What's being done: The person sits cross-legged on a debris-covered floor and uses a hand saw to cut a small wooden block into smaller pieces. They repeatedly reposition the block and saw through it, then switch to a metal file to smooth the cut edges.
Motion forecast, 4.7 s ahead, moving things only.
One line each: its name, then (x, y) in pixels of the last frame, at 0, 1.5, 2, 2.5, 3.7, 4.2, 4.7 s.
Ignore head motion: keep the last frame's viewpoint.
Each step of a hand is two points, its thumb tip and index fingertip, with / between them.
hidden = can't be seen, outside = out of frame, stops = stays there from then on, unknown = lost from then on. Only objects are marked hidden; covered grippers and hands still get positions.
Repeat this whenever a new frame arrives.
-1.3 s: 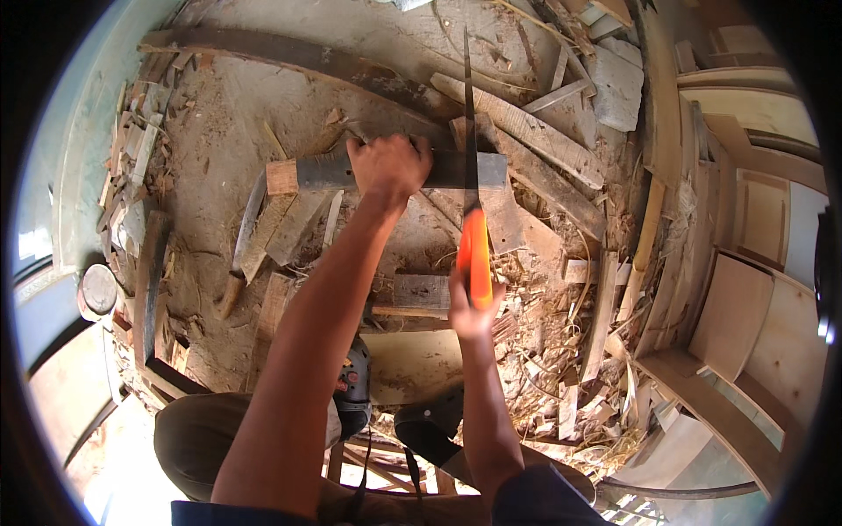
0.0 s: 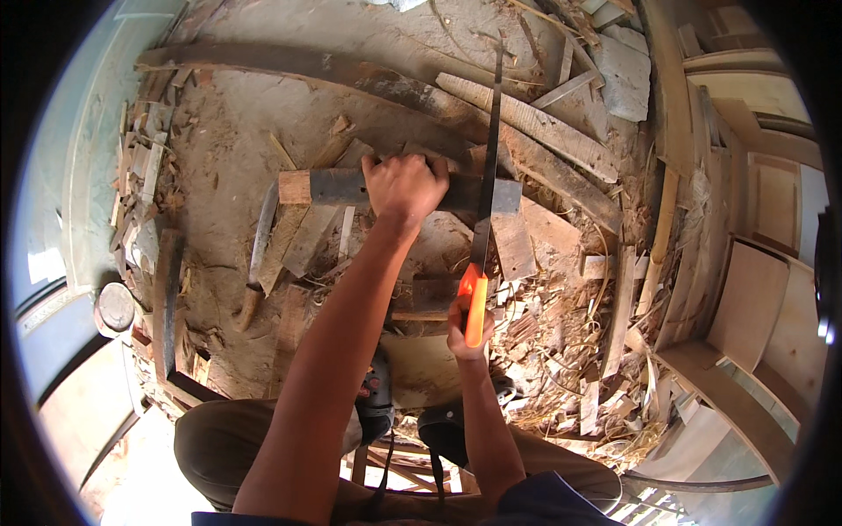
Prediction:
hand saw with orange handle: (483, 224) (493, 278) (492, 201) (487, 192) (492, 197) (480, 245) (507, 279)
gray-faced wooden block with notched end: (400, 189) (402, 156) (401, 154) (401, 153) (404, 151) (407, 183) (401, 176)
left hand: (432, 158)/(417, 178) (428, 126)/(412, 143) (436, 121)/(413, 139) (430, 124)/(408, 141) (432, 117)/(413, 131) (442, 162)/(422, 173) (434, 154)/(420, 166)
right hand: (452, 310)/(456, 311) (479, 364)/(478, 370) (478, 293)/(478, 304) (471, 292)/(468, 295) (479, 283)/(478, 292) (441, 332)/(443, 338) (480, 323)/(483, 340)

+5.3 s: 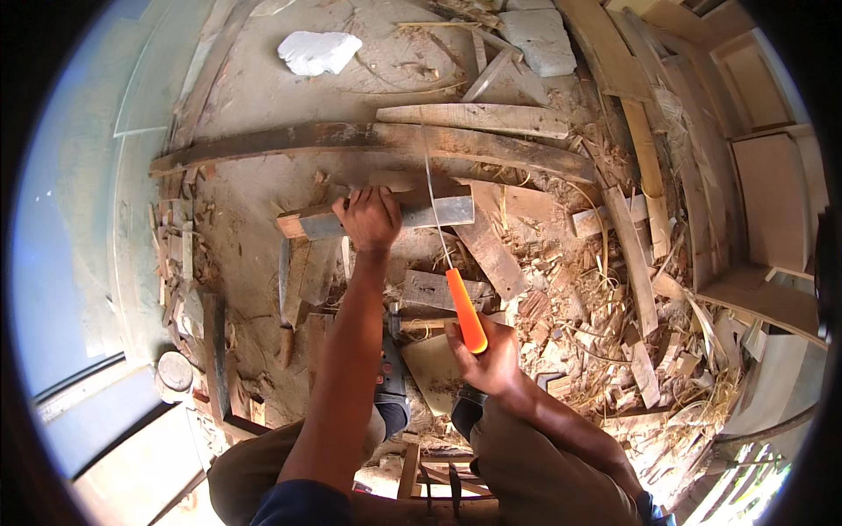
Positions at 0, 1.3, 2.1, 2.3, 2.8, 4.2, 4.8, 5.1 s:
hand saw with orange handle: (446, 252) (563, 220) (567, 218) (567, 218) (568, 228) (476, 209) (476, 210) (474, 216)
gray-faced wooden block with notched end: (376, 217) (379, 194) (361, 160) (384, 177) (386, 190) (398, 205) stops
short brown wooden plank: (488, 250) (488, 250) (464, 172) (465, 175) (459, 180) stops
left hand: (383, 189)/(381, 201) (418, 168)/(392, 177) (394, 168)/(362, 137) (412, 194)/(384, 159) (421, 197)/(392, 166) (413, 166)/(408, 184) stops
right hand: (443, 336)/(455, 334) (522, 287)/(553, 266) (464, 208)/(497, 179) (462, 203)/(488, 179) (524, 299)/(546, 279) (487, 275)/(497, 288) (494, 282)/(499, 297) (477, 289)/(483, 294)

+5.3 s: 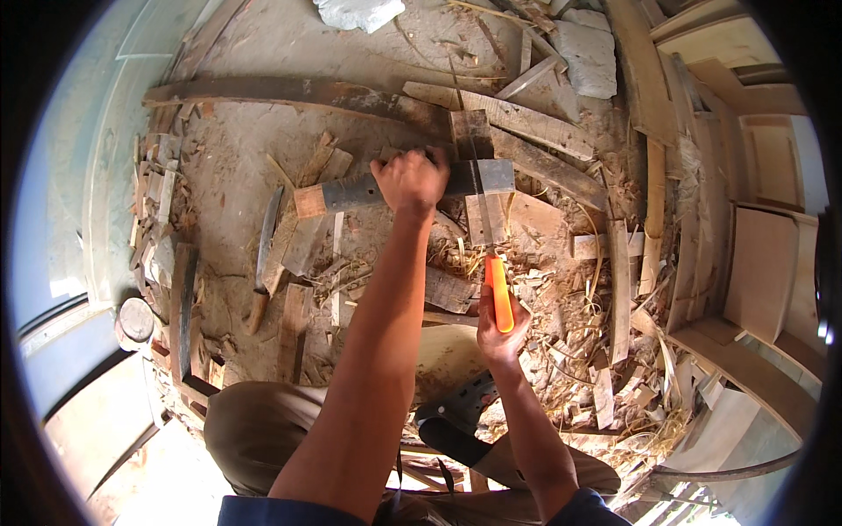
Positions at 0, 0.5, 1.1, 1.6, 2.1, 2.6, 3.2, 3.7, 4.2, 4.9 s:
hand saw with orange handle: (485, 221) (484, 275) (491, 262) (494, 219) (497, 248) (493, 246) (485, 280) (482, 228) (496, 265) (504, 285)
left hand: (428, 149)/(420, 164) (429, 150)/(420, 171) (434, 153)/(424, 177) (431, 149)/(427, 171) (434, 153)/(428, 175) (434, 159)/(429, 181) (433, 161)/(427, 186) (428, 153)/(422, 175) (433, 152)/(429, 173) (426, 137)/(420, 164)
right hand: (482, 288)/(487, 297) (484, 349)/(486, 352) (488, 338)/(486, 341) (486, 306)/(485, 310) (487, 331)/(486, 337) (480, 333)/(482, 339) (467, 365)/(468, 360) (475, 313)/(477, 315) (488, 340)/(488, 344) (506, 364)/(505, 359)

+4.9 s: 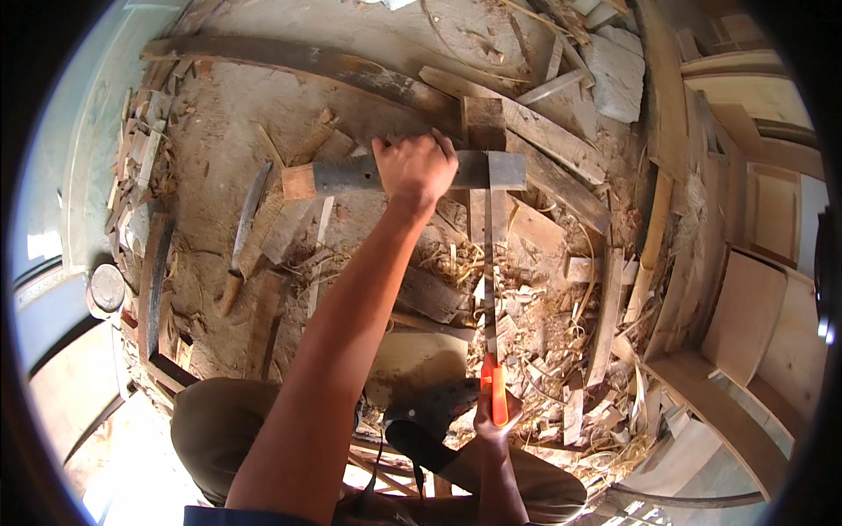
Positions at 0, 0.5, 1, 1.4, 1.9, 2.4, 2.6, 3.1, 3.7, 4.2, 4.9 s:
hand saw with orange handle: (491, 296) (494, 218) (590, 285) (526, 291) (525, 279) (516, 298) (510, 352) outside outside (523, 337) (596, 492)
gray-faced wooden block with notched end: (404, 172) (401, 178) (399, 180) (416, 190) (342, 356) (343, 515) (335, 513) outside outside (380, 507) (281, 518)
left hand: (433, 132)/(422, 160) (431, 134)/(422, 160) (441, 139)/(422, 163) (436, 215)/(427, 158) (413, 381)/(412, 293) outside/(343, 504) (412, 515)/outside outside outside (415, 517)/(350, 490) outside/(244, 510)
right hand: (485, 380)/(485, 375) (481, 297)/(480, 305) (540, 395)/(532, 401) (497, 365)/(508, 361) (485, 341)/(497, 341) (484, 347)/(507, 340) (497, 387)/(521, 363) outside outside (483, 363)/(511, 347) outside

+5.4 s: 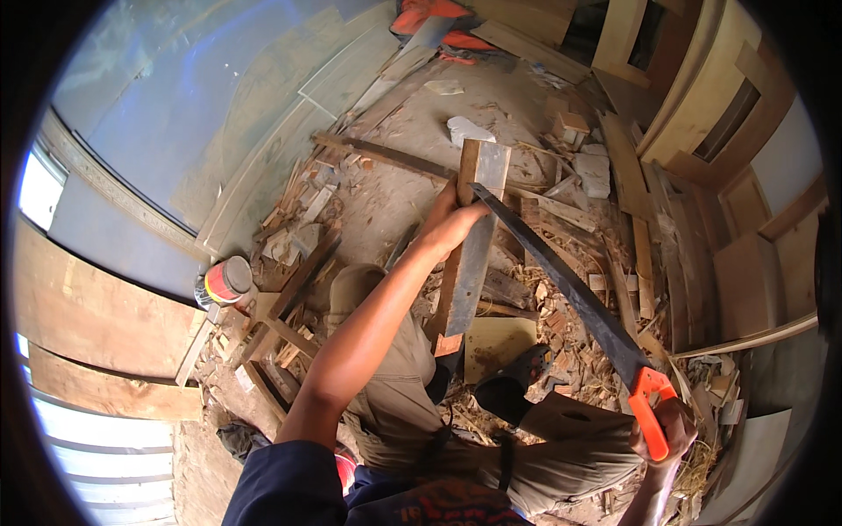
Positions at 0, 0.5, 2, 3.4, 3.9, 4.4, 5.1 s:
hand saw with orange handle: (592, 316) (591, 315) (603, 327) (608, 318) (640, 360) (576, 298) (538, 260)
gray-faced wooden block with notched end: (470, 243) (467, 241) (468, 234) (467, 217) (458, 246) (491, 240) (489, 243)
left hand: (494, 204)/(481, 176) (487, 197)/(479, 180) (478, 230)/(469, 181) (492, 214)/(468, 170) (483, 181)/(463, 183) (536, 234)/(525, 225) (500, 248)/(502, 230)
right hand: (634, 418)/(652, 414) (636, 412)/(650, 419) (667, 421)/(675, 423) (672, 411)/(681, 414) (649, 444)/(656, 451) (577, 341)/(574, 352) (542, 289)/(546, 295)

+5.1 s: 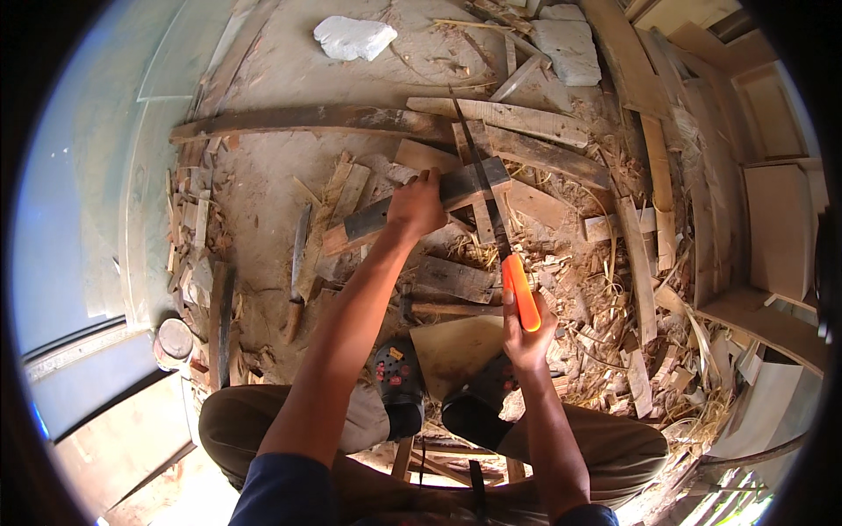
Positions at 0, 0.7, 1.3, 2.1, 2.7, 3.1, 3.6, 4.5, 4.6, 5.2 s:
hand saw with orange handle: (497, 224) (505, 239) (498, 240) (493, 222) (514, 279) (513, 284) (498, 233) (519, 302) (518, 297) (507, 237)
right hand: (506, 299)/(514, 305) (517, 298)/(528, 310) (517, 307)/(523, 313) (499, 282)/(506, 292) (528, 360)/(530, 366) (524, 351)/(530, 362) (515, 309)/(514, 313) (531, 390)/(534, 405) (534, 381)/(532, 387) (510, 315)/(515, 326)

